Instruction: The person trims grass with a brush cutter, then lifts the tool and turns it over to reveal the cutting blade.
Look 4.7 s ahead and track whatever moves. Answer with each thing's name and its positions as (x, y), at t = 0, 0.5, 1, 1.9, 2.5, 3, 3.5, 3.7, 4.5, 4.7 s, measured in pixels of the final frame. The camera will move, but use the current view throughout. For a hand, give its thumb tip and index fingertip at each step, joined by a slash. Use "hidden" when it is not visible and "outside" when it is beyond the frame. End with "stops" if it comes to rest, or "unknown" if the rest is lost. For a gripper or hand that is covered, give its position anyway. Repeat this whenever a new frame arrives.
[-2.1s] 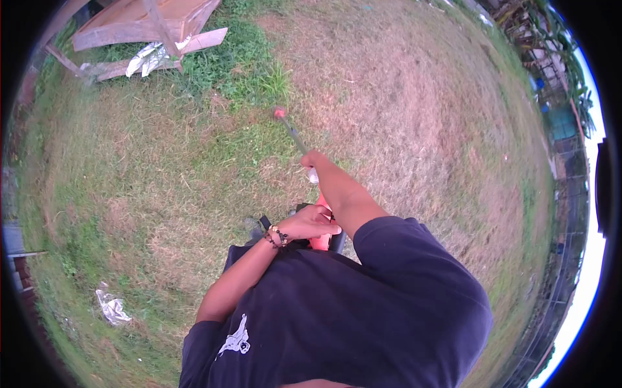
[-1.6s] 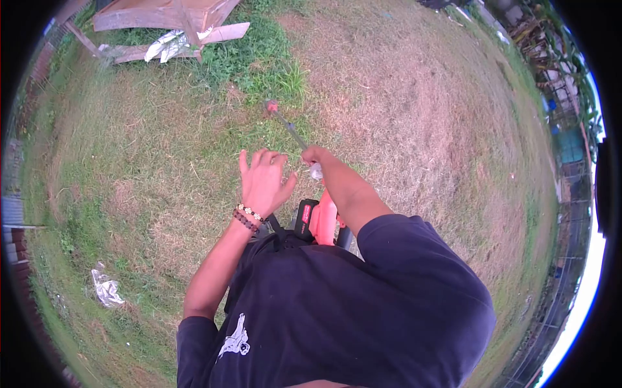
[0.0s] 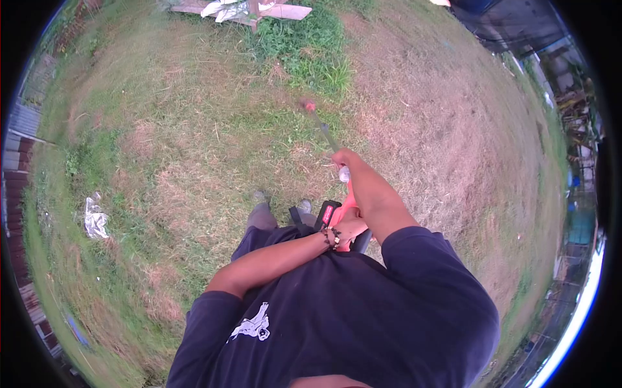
red and black brush cutter: (344, 174) (339, 180) (271, 182) (297, 200) (311, 210) (265, 197) (278, 206) (292, 209) (267, 156) (264, 133)
left hand: (378, 220)/(376, 222) (365, 233)/(362, 235) (306, 222)/(302, 226) (317, 257)/(318, 255) (319, 271)/(320, 269) (298, 241)/(296, 237) (305, 257)/(303, 258) (312, 263)/(311, 265) (302, 189)/(301, 189) (301, 152)/(299, 153)
right hand: (336, 163)/(338, 166) (334, 168)/(335, 170) (268, 172)/(269, 173) (295, 183)/(297, 187) (314, 193)/(315, 195) (265, 185)/(267, 186) (276, 189)/(278, 192) (291, 189)/(294, 193) (259, 147)/(264, 150) (257, 133)/(261, 133)

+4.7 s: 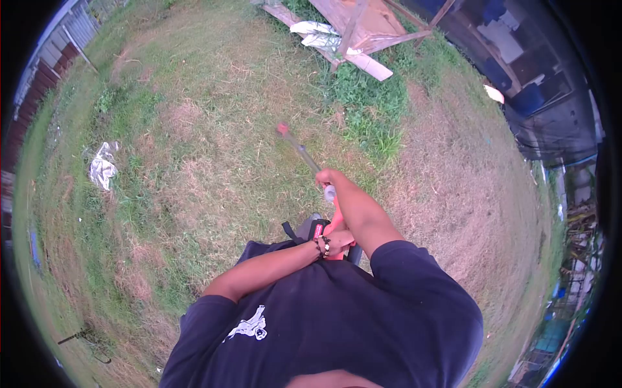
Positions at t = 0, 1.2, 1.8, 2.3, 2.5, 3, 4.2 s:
red and black brush cutter: (329, 193) (400, 207) (404, 210) (375, 175) (363, 163) (365, 160) (418, 203)
left hand: (364, 231)/(361, 231) (415, 247)/(414, 247) (420, 248)/(419, 248) (406, 211)/(406, 208) (404, 195)/(403, 192) (400, 191)/(395, 185) (433, 238)/(431, 238)
right hand: (316, 183)/(320, 186) (390, 197)/(391, 201) (397, 204)/(396, 206) (364, 168)/(365, 171) (345, 158)/(348, 161) (350, 156)/(353, 158) (407, 195)/(406, 199)

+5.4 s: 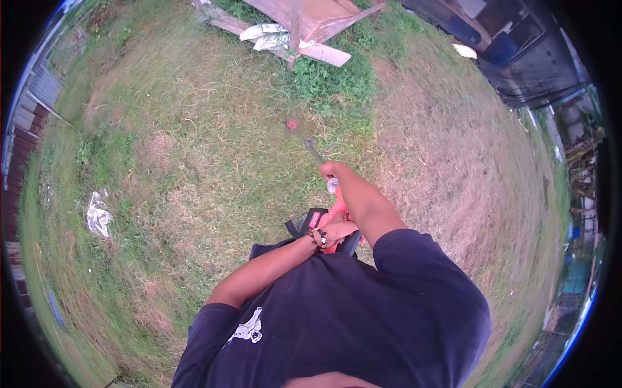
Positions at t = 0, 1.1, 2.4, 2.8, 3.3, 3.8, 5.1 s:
red and black brush cutter: (332, 184) (359, 190) (313, 152) (333, 150) (364, 158) (330, 144) (335, 120)
left hand: (363, 227)/(364, 222) (372, 236)/(365, 237) (354, 175)/(348, 173) (367, 183)/(362, 182) (374, 193)/(369, 193) (349, 176)/(344, 176) (364, 138)/(361, 138)
right hand: (322, 175)/(326, 179) (356, 182)/(357, 185) (298, 150)/(304, 151) (319, 143)/(324, 148) (359, 152)/(363, 158) (326, 137)/(330, 142) (326, 120)/(329, 123)

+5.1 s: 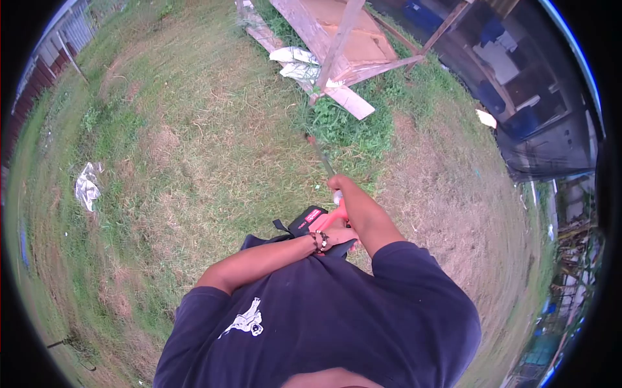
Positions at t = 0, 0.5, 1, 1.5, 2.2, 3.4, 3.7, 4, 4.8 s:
red and black brush cutter: (338, 197) (364, 220) (366, 231) (326, 216) (338, 237) (332, 188) (348, 183) (366, 187) (396, 212)
left hand: (360, 238)/(357, 235) (373, 264)/(371, 262) (372, 276)/(370, 273) (344, 260)/(341, 258) (345, 288)/(343, 284) (365, 223)/(361, 221) (382, 218)/(377, 215) (394, 222)/(390, 220) (411, 247)/(408, 246)
right hand: (330, 185)/(332, 189) (357, 205)/(358, 210) (360, 218)/(363, 219) (321, 199)/(325, 199) (336, 222)/(338, 223) (322, 178)/(324, 176) (333, 173)/(336, 174) (354, 177)/(356, 179) (387, 200)/(388, 203)

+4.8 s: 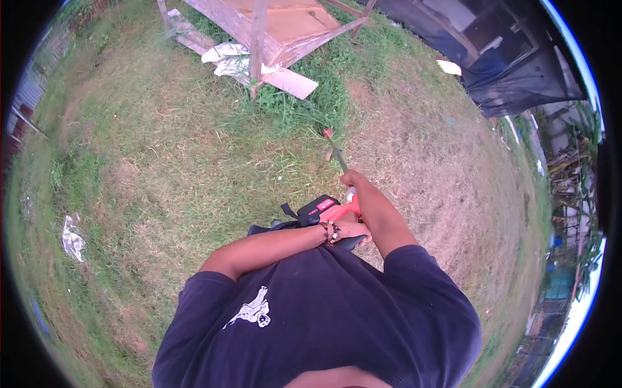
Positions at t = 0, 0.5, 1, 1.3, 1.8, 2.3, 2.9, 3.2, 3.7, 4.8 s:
red and black brush cutter: (351, 194) (336, 183) (322, 179) (341, 185) (357, 194) (331, 178) (342, 170) (350, 167) (331, 164) (335, 151)
left hand: (370, 236)/(367, 234) (361, 222)/(358, 223) (361, 211)/(356, 211) (371, 224)/(366, 222) (379, 235)/(376, 235) (370, 217)/(365, 214) (373, 216)/(367, 210) (373, 215)/(368, 209) (366, 209)/(360, 205) (368, 192)/(362, 189)
right hand: (343, 181)/(346, 183) (327, 173)/(329, 173) (311, 169)/(314, 170) (329, 174)/(333, 177) (348, 182)/(351, 182) (317, 166)/(321, 165) (325, 155)/(329, 157) (337, 152)/(340, 156) (316, 151)/(320, 154) (320, 139)/(324, 143)

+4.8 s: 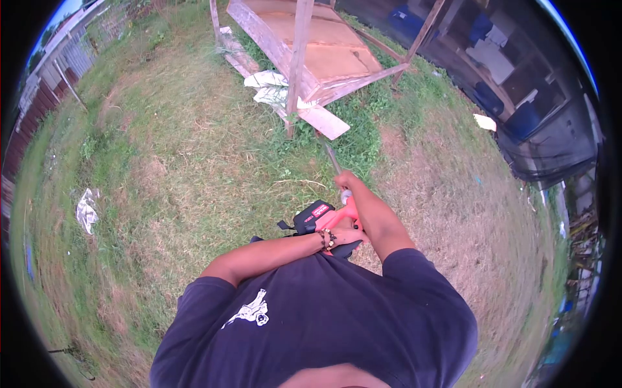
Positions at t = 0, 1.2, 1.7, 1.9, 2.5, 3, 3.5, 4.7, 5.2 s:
red and black brush cutter: (346, 196) (350, 211) (382, 214) (406, 217) (422, 213) (421, 181) (459, 169) (480, 186) (470, 178)
left hand: (366, 241)/(362, 238) (376, 253)/(372, 246) (408, 249)/(402, 248) (429, 249)/(422, 248) (462, 241)/(452, 242) (460, 193)/(450, 198) (490, 185)/(483, 186) (507, 197)/(501, 197) (497, 180)/(489, 181)
right hand: (336, 181)/(339, 186) (341, 199)/(344, 201) (372, 203)/(375, 205) (398, 208)/(402, 208) (405, 205)/(406, 201) (402, 177)/(404, 175) (444, 166)/(444, 161) (463, 182)/(461, 177) (454, 177)/(451, 176)

